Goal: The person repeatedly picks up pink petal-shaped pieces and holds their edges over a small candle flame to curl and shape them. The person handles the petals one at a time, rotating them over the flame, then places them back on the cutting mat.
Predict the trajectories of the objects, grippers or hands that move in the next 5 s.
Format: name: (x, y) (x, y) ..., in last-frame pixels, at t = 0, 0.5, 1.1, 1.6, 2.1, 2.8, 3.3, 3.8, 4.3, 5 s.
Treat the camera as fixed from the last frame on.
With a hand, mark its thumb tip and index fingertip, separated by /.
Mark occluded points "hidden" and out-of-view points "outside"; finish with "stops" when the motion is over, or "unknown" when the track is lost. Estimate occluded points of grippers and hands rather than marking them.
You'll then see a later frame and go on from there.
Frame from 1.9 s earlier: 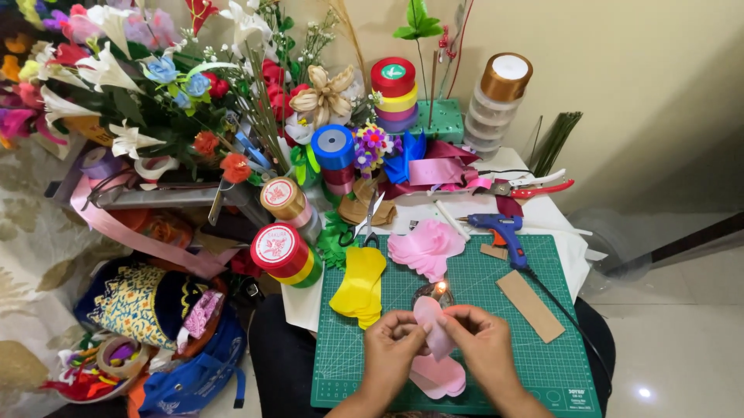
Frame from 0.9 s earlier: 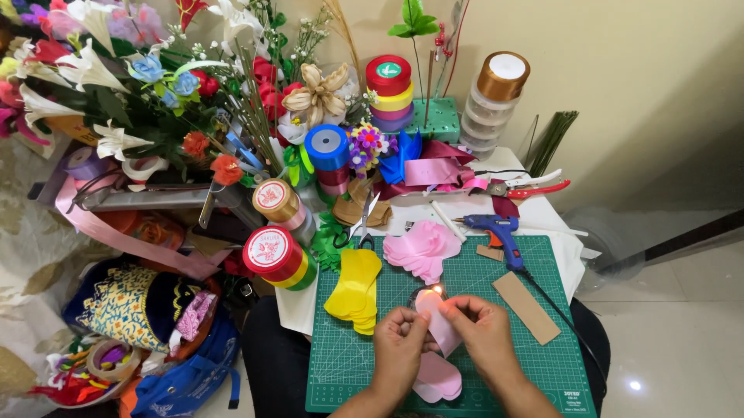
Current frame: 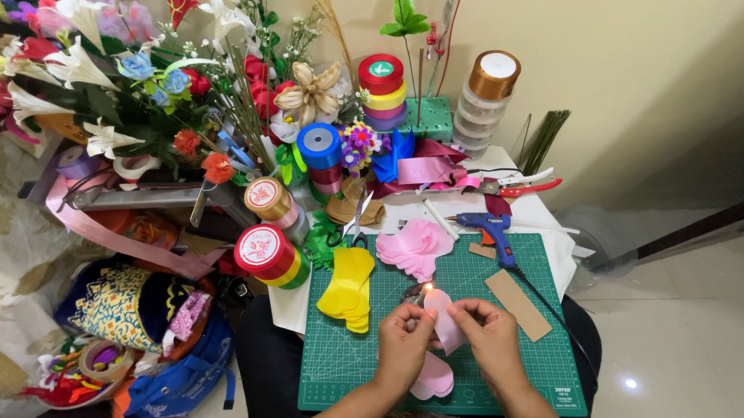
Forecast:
pink fabric petal: (444, 320) (447, 314) (444, 316) (437, 320) (428, 319) (422, 355) (419, 375) (417, 380) (416, 361) (428, 336)
left hand: (434, 311)/(430, 324) (437, 301)/(435, 313) (434, 304)/(431, 317) (427, 309)/(424, 322) (415, 310)/(414, 320) (418, 337)/(419, 341) (415, 346)/(419, 353) (418, 352)/(418, 357) (398, 357)/(395, 364) (426, 333)/(420, 329)
right hand: (451, 308)/(450, 309) (456, 304)/(454, 304) (454, 307)/(452, 307) (446, 309)/(446, 309) (435, 308)/(433, 308) (428, 338)/(426, 333) (421, 356)/(423, 361) (425, 364)/(425, 362) (443, 352)/(452, 329) (434, 331)/(433, 329)

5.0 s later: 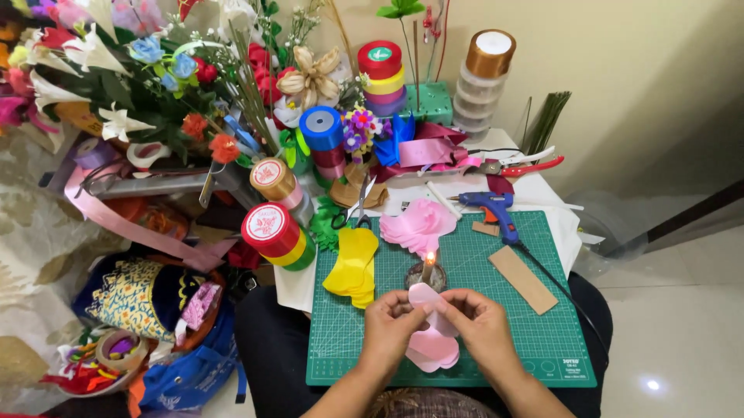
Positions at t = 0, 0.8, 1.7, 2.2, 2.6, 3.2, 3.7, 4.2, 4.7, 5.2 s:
pink fabric petal: (432, 309) (435, 290) (444, 287) (450, 286) (446, 290) (450, 286) (452, 281) (453, 277) (450, 290) (442, 297)
left hand: (430, 305)/(424, 302) (426, 282)/(423, 294) (435, 279)/(432, 291) (444, 277)/(440, 286) (444, 286)/(439, 291) (447, 287)/(442, 293) (449, 287)/(445, 290) (448, 287)/(447, 289) (449, 299)/(446, 300) (444, 307)/(438, 308)
right hand: (438, 303)/(437, 303) (441, 279)/(439, 283) (451, 277)/(448, 280) (457, 275)/(455, 274) (449, 279)/(446, 281) (452, 272)/(452, 273) (455, 264)/(456, 263) (456, 260)/(456, 260) (453, 272)/(454, 274) (443, 279)/(443, 279)

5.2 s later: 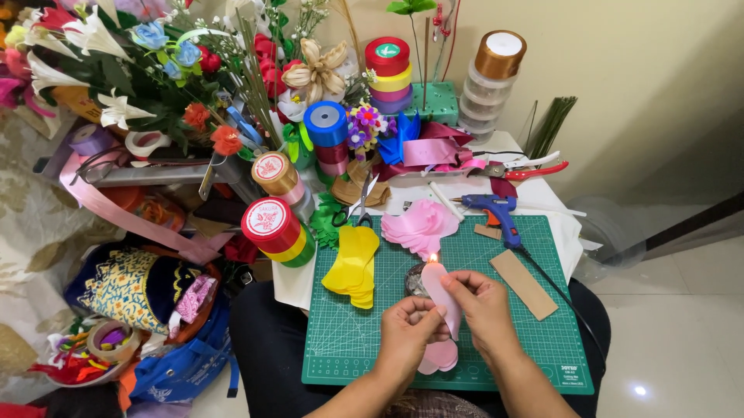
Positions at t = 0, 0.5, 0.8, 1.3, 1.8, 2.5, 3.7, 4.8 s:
pink fabric petal: (443, 298) (435, 293) (430, 295) (423, 324) (420, 330) (418, 329) (417, 322) (424, 306)
left hand: (444, 308)/(439, 310) (437, 304)/(432, 306) (431, 301)/(423, 302) (420, 305)/(423, 309) (416, 306)/(421, 316) (411, 305)/(420, 306) (418, 317)/(419, 312) (421, 297)/(424, 300)
right hand: (444, 280)/(444, 280) (435, 274)/(434, 275) (432, 279)/(431, 279) (426, 304)/(423, 297) (421, 314)/(420, 313) (424, 312)/(423, 309) (429, 311)/(429, 306) (431, 284)/(429, 289)

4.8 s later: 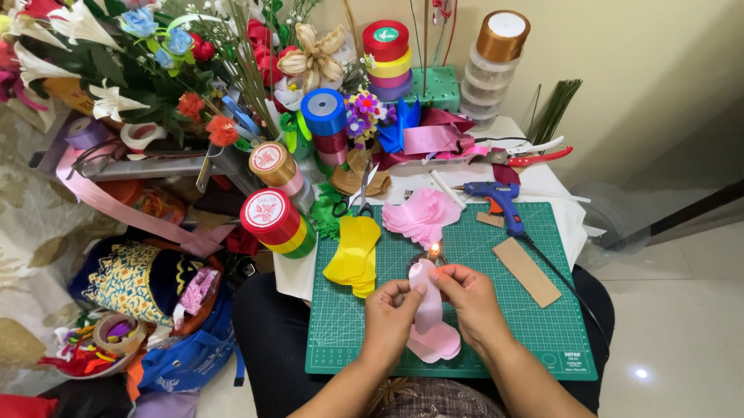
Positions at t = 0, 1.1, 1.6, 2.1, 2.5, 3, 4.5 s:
pink fabric petal: (425, 295) (438, 286) (443, 281) (429, 287) (424, 298) (423, 308) (420, 317)
left hand: (422, 286)/(425, 288) (431, 270)/(431, 278) (437, 266)/(437, 272) (421, 276)/(421, 279) (418, 284)/(419, 284) (420, 287)/(425, 287) (417, 298)/(423, 303)
right hand: (432, 273)/(430, 278) (444, 265)/(443, 272) (452, 263)/(452, 267) (436, 272)/(435, 274) (430, 281)/(429, 277) (425, 289)/(427, 283) (425, 301)/(425, 300)

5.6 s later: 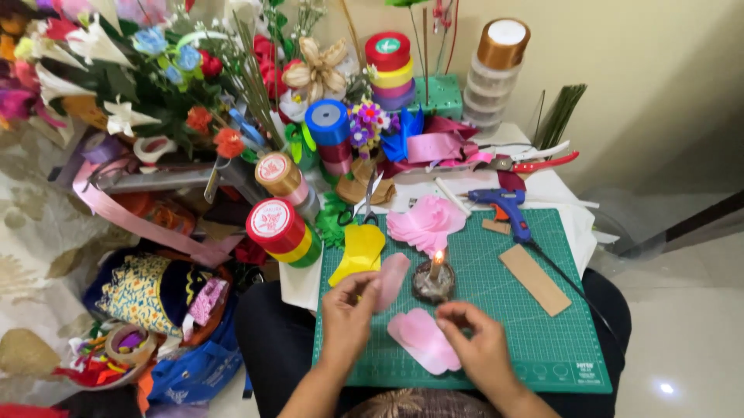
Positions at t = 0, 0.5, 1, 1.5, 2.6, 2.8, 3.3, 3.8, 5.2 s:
pink fabric petal: (391, 281) (426, 220) hidden hidden hidden hidden hidden hidden hidden
pink fabric petal: (423, 340) (423, 340) (423, 340) (426, 333) (447, 313) (444, 312) (438, 298) (437, 295) (450, 295)
left hand: (378, 283)/(380, 276) (413, 223)/(412, 226) (382, 250)/(386, 242) (405, 350)/(418, 342) (441, 331)/(444, 312) (434, 318)/(436, 308) (432, 292)/(425, 287) (431, 287)/(421, 283) (445, 288)/(437, 283)
right hand: (440, 322)/(438, 313) (450, 332)/(449, 328) (444, 341)/(448, 335) (433, 332)/(445, 323) (448, 317)/(442, 308) (450, 312)/(440, 300) (442, 288)/(442, 288) (438, 278)/(440, 282) (454, 280)/(456, 284)

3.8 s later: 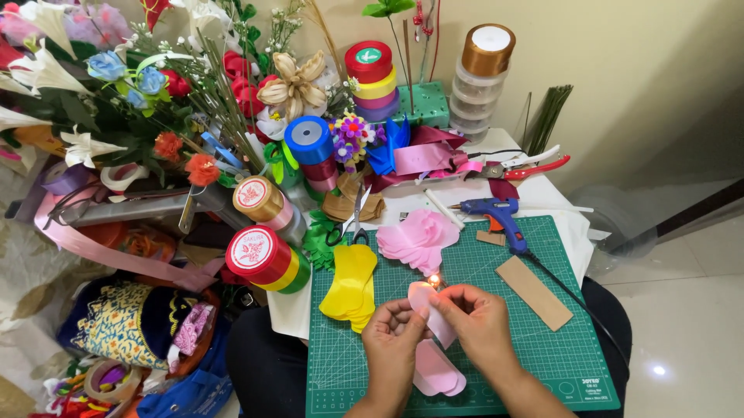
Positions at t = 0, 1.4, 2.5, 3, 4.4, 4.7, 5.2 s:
pink fabric petal: (432, 313) (446, 313) (456, 306) (458, 302) (428, 328) (434, 351) (431, 357)
left hand: (425, 310)/(415, 305) (440, 310)/(432, 304) (452, 309)/(443, 302) (454, 310)/(446, 303) (420, 321)/(422, 317) (428, 335)/(431, 343) (424, 330)/(428, 335)
right hand: (432, 300)/(435, 303) (449, 301)/(451, 304) (459, 292)/(462, 295) (463, 284)/(464, 288) (431, 321)/(433, 320) (439, 332)/(435, 328) (430, 337)/(429, 334)

